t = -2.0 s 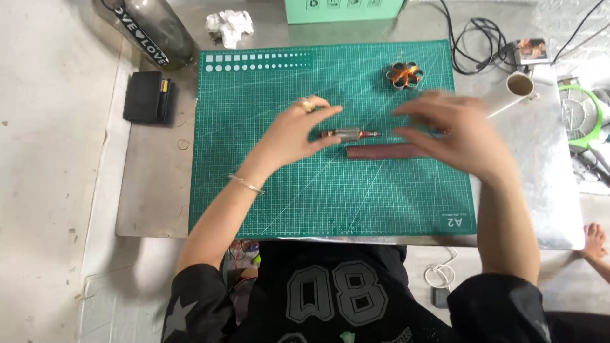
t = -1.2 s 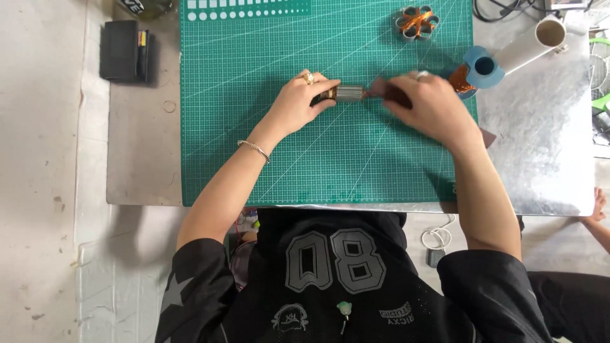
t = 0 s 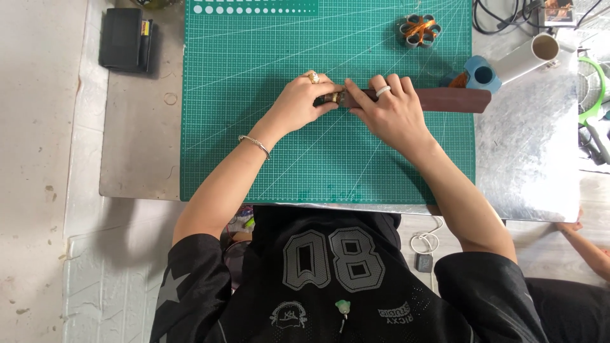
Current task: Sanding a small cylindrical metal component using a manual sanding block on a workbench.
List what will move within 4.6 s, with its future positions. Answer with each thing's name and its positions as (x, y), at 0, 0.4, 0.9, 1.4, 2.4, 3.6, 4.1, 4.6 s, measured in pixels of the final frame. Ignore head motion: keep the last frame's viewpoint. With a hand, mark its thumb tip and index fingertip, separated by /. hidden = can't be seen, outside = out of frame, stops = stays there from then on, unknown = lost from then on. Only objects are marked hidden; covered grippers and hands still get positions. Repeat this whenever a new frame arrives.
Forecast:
right hand: (351, 106)/(351, 84) (355, 97)/(357, 94) (351, 103)/(353, 92) (347, 98)/(348, 99) (352, 95)/(351, 100) (345, 93)/(354, 93) (348, 93)/(352, 94) (349, 94)/(349, 95)

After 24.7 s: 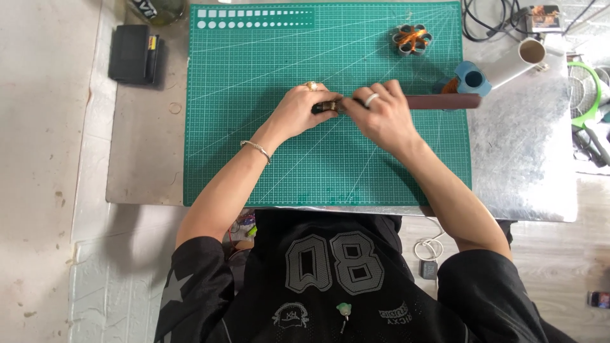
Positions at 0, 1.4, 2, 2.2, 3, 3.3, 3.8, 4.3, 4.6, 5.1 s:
reddish-brown sandpaper strip: (411, 101) (408, 105) (407, 115) (414, 113) (416, 118) (412, 120) stops
right hand: (346, 101)/(346, 104) (345, 104)/(345, 103) (348, 108)/(349, 102) (352, 105)/(353, 98) (356, 103)/(357, 96) (353, 106)/(353, 98) (355, 105)/(357, 96) stops

